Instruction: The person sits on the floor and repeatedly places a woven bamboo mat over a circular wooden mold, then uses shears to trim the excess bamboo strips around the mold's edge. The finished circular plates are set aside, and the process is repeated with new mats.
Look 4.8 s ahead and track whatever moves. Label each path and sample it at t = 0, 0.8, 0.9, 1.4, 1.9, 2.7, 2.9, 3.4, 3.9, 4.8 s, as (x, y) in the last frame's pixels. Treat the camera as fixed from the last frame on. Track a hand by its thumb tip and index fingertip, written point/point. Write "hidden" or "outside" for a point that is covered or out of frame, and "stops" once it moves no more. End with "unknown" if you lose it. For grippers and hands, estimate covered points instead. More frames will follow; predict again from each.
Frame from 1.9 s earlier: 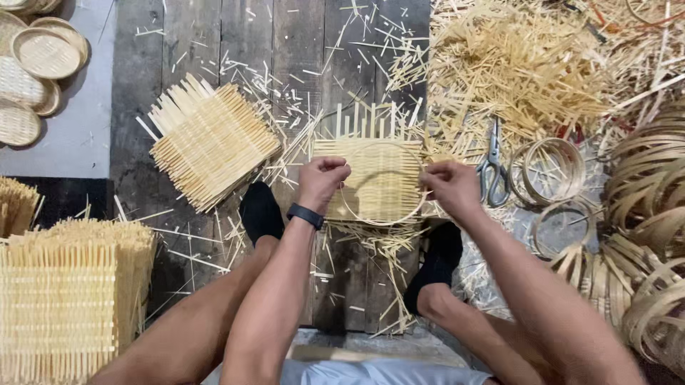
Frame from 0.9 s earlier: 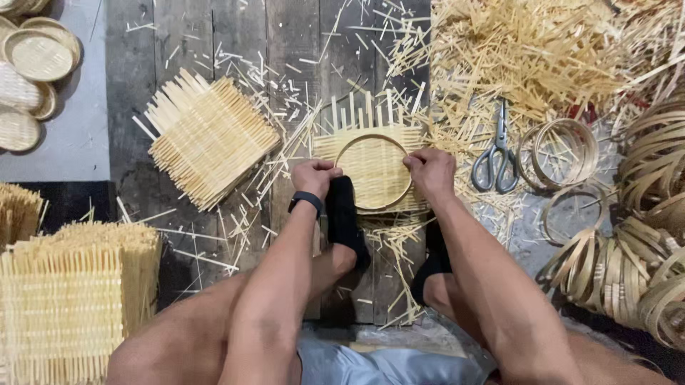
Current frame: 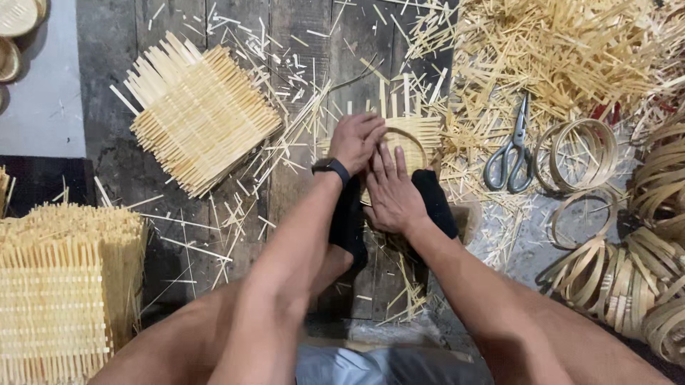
woven bamboo mat: (394, 155) (384, 159) (381, 165) (403, 143) (391, 170) (401, 161) (404, 164) (407, 163) (405, 173) (421, 173)
round wooden mold: hidden hidden hidden (391, 164) (380, 167) (394, 163) (399, 168) (402, 169) (399, 181) (409, 181)
metal shears: (515, 149) (515, 149) (515, 149) (515, 149) (501, 144) (435, 199) (455, 191) (446, 175) (452, 176) (454, 175)
left hand: (385, 128)/(383, 121) (377, 118)/(371, 123) (374, 118)/(369, 126) (385, 166)/(383, 153) (406, 194)/(368, 148) (417, 185)/(393, 139) (413, 194)/(405, 145) (419, 195)/(394, 146) (392, 205)/(406, 154) (407, 201)/(407, 153)
right hand: (361, 208)/(369, 158) (394, 113)/(396, 118) (389, 117)/(393, 130) (561, 172)/(569, 177) (489, 180)/(510, 172) (424, 211)/(431, 227) (448, 208)/(460, 212) (457, 195)/(481, 185) (467, 185)/(479, 178) (465, 189)/(487, 180)

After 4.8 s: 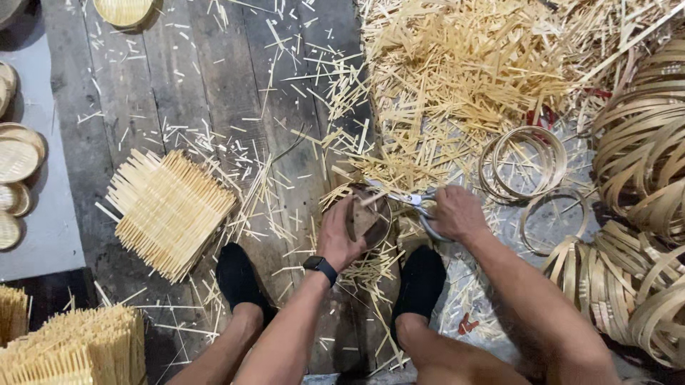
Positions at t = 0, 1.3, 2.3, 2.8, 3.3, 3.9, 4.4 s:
thin bamboo ring: hidden (354, 211) (351, 214) (353, 215) (358, 219) (360, 224) (367, 229)
round wooden mold: (364, 217) (355, 213) (352, 214) (354, 215) (360, 220) (360, 226) (366, 233)
metal shears: (415, 200) (412, 197) (416, 210) (424, 215) (412, 207) (447, 190) (444, 184)
left hand: (361, 237)/(347, 195) (379, 237)/(337, 197) (375, 232)/(336, 194) (376, 230)/(333, 196) (372, 248)/(354, 197) (344, 198)/(327, 184) (354, 200)/(351, 196)
right hand: (420, 213)/(440, 199) (420, 214)/(438, 194) (420, 227)/(444, 226) (426, 235)/(453, 220) (420, 224)/(443, 207) (436, 212)/(463, 213) (386, 219)/(390, 219)

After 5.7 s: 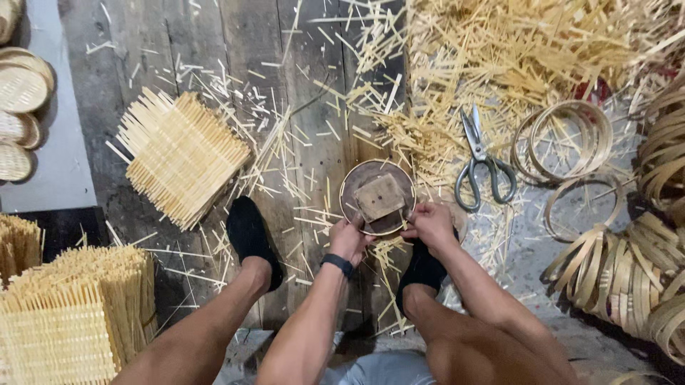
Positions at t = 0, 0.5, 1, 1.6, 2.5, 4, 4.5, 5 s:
woven bamboo mat: hidden (382, 186) (337, 219) hidden hidden hidden hidden hidden
thin bamboo ring: (378, 197) (380, 189) (336, 219) hidden hidden hidden hidden hidden
round wooden mold: (378, 197) (387, 202) (427, 206) (377, 210) (356, 194) (356, 194) hidden hidden
woven bamboo mat: (187, 160) (187, 160) (187, 160) (187, 160) (202, 151) (252, 127) (365, 187) (362, 186)
left hand: (358, 213)/(362, 212) (365, 196)/(366, 184) (309, 217)/(305, 216) (357, 193)/(358, 194) (231, 177)/(229, 171) (199, 163)/(198, 162) (323, 194)/(304, 178) (325, 193)/(301, 173)
right hand: (405, 215)/(407, 216) (384, 212)/(393, 198) (445, 214)/(436, 195) (417, 209)/(396, 207) (395, 211)/(389, 224) (424, 194)/(409, 199) (399, 190)/(399, 181) (397, 191)/(398, 183)

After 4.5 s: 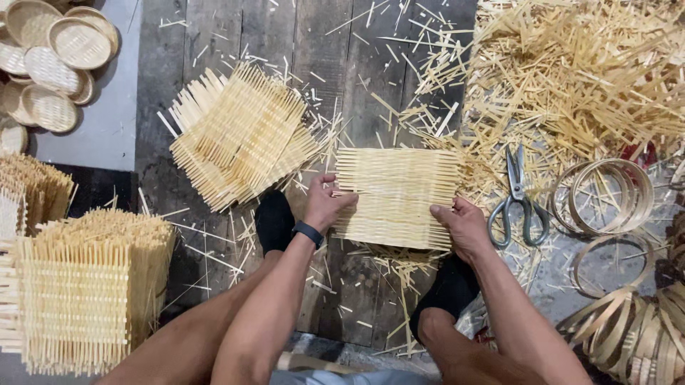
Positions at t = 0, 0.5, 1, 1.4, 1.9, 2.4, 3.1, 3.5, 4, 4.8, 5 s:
thin bamboo ring: hidden hidden hidden hidden (622, 212) (640, 221) (533, 260) (452, 255) (409, 212) (402, 205) (404, 206)
left hand: (353, 198)/(335, 179) (357, 198)/(334, 174) (357, 199)/(340, 181) (355, 193)/(316, 166) (347, 178)/(312, 154) (419, 217)/(392, 179) (443, 201)/(467, 214) (398, 185)/(393, 210) (366, 181)/(365, 185) (366, 199)/(360, 193) (367, 199)/(360, 193)
right hand: (433, 207)/(434, 198) (431, 208)/(431, 200) (429, 207)/(431, 200) (572, 211)/(593, 204) (622, 230)/(625, 224) (635, 254)/(641, 249) (661, 270)/(613, 256) (530, 200)/(533, 242) (455, 208)/(458, 201) (440, 203)/(448, 197) (441, 204)/(448, 198)

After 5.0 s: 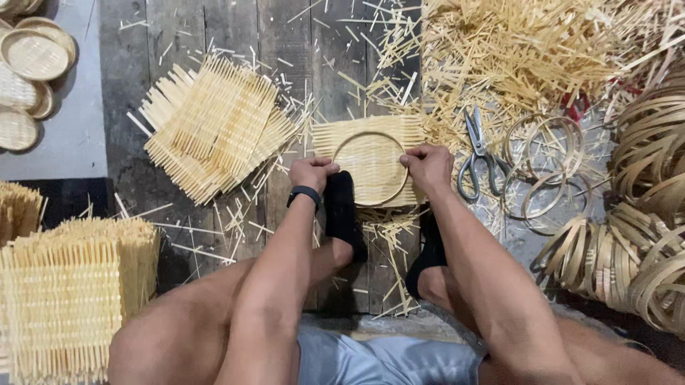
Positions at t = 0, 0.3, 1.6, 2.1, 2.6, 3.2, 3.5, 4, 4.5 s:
metal shears: (479, 155) (479, 155) (479, 155) (479, 155) (473, 154) (432, 172) (451, 173) (445, 158) (437, 156)
woven bamboo mat: (369, 161) (369, 161) (374, 160) (395, 158) (388, 152) (387, 145) (389, 151) stops
left hand: (335, 168)/(328, 163) (336, 165)/(328, 162) (368, 123)/(358, 136) (377, 178)/(386, 171) (398, 169)/(371, 129) (406, 173)/(384, 129) (402, 174)/(380, 133) (400, 183)/(381, 136) (383, 186)/(396, 134)
right hand: (404, 159)/(409, 153) (406, 157)/(410, 155) (381, 126)/(377, 130) (515, 181)/(515, 180) (471, 186)/(487, 173) (419, 179)/(420, 194) (440, 186)/(457, 189) (446, 174)/(466, 165) (445, 177)/(465, 162)

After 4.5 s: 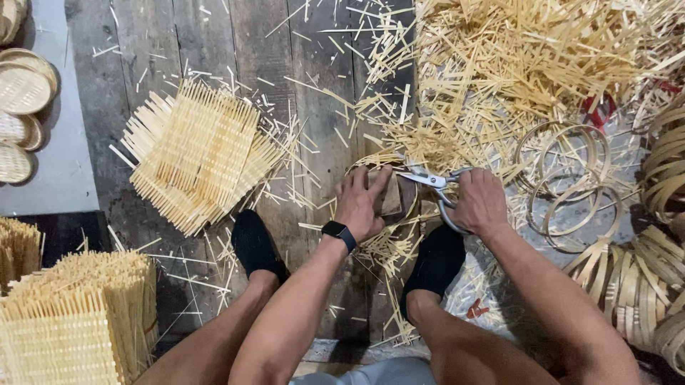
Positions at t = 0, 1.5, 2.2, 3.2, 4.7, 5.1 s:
metal shears: (439, 183) (437, 180) (445, 183) (495, 158) (479, 164) (479, 164)
left hand: (375, 221)/(387, 167) (399, 221)/(387, 175) (400, 214)/(368, 165) (369, 170)/(361, 164) (369, 233)/(371, 226) (355, 223)/(354, 219)
right hand: (449, 205)/(472, 188) (445, 199)/(470, 182) (453, 199)/(472, 184) (469, 195)/(513, 175) (409, 222)/(410, 224) (413, 209)/(408, 207)

